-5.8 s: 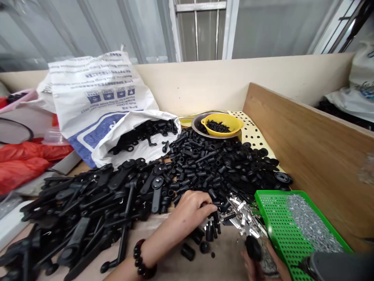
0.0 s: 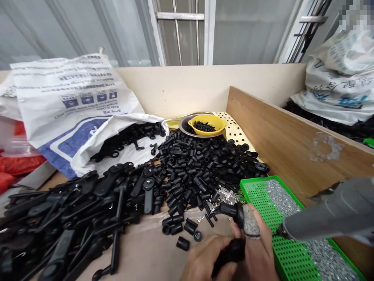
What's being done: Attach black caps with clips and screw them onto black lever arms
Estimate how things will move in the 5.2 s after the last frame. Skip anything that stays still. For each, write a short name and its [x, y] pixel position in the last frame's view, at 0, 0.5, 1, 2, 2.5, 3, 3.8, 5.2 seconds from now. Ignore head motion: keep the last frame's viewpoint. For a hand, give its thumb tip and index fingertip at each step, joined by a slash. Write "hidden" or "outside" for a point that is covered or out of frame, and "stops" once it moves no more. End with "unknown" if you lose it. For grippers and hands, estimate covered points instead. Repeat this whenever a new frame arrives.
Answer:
gray electric screwdriver: [336, 215] [336, 215] [336, 215] [336, 215] [336, 215] [325, 208] [290, 157] [329, 159]
black lever arm: [228, 256] [217, 243] [219, 240] [215, 236] [222, 225] [229, 215] [240, 208] [240, 208]
round black cap: [240, 215] [245, 219] [235, 228] [227, 227] hidden hidden hidden hidden
short black plastic sleeve: [228, 210] [232, 213] [228, 225] hidden hidden hidden hidden hidden
left hand: [236, 269]/[239, 251] [226, 250]/[232, 242] [226, 251]/[224, 211] [221, 236]/[226, 222] unknown
right hand: [234, 226]/[237, 212] [241, 223]/[238, 225] [233, 234]/[235, 240] [232, 235]/[225, 230] unknown

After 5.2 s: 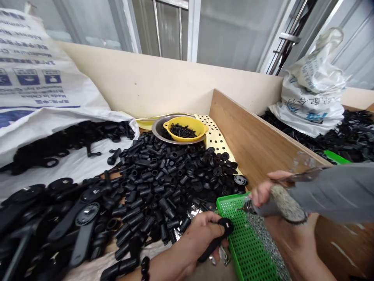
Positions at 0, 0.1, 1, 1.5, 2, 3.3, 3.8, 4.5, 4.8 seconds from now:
gray electric screwdriver: [318, 195] [327, 205] [323, 212] [323, 211] [321, 208] [316, 219] stops
black lever arm: [215, 240] [215, 241] [215, 241] [215, 240] [215, 241] [216, 242] [218, 233] [216, 239] [218, 240]
left hand: [227, 227]/[224, 226] [227, 227]/[224, 225] [227, 227]/[224, 225] [226, 226]/[224, 224] [227, 228]/[225, 226] [229, 236]/[228, 229] [226, 229]/[231, 220] [227, 234]/[232, 227] [224, 229]/[235, 240]
right hand: [288, 187]/[271, 179] [298, 196]/[277, 185] [297, 201]/[279, 193] [294, 202]/[277, 195] [300, 201]/[276, 193] [295, 217]/[275, 200] [321, 216]/[282, 200] [338, 243]/[284, 207] [335, 236]/[282, 210]

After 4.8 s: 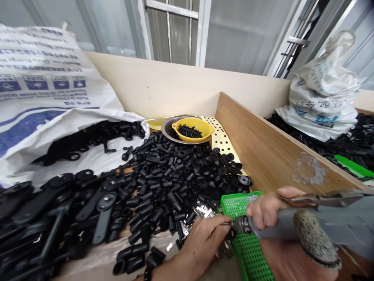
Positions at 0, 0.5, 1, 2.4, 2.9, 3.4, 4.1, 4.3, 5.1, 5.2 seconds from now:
gray electric screwdriver: [324, 220] [325, 223] [324, 226] [328, 229] [344, 226] [323, 215] [307, 202] [298, 195] [279, 181] [277, 181]
black lever arm: [223, 233] [225, 234] [224, 234] [219, 231] [223, 222] [223, 221] [223, 221] [223, 220] [225, 226] [225, 226]
left hand: [229, 222]/[239, 234] [227, 223]/[235, 238] [226, 225]/[233, 240] [225, 228]/[232, 225] [231, 215]/[234, 222] [232, 214]/[233, 221] [230, 214]/[232, 222] [231, 215]/[231, 223] [235, 229]/[234, 231] [234, 229]/[233, 231]
right hand: [328, 217]/[283, 199] [342, 242]/[286, 197] [320, 222]/[276, 203] [325, 236]/[286, 199] [367, 233]/[313, 201] [304, 207]/[285, 191] [279, 197]/[261, 201] unknown

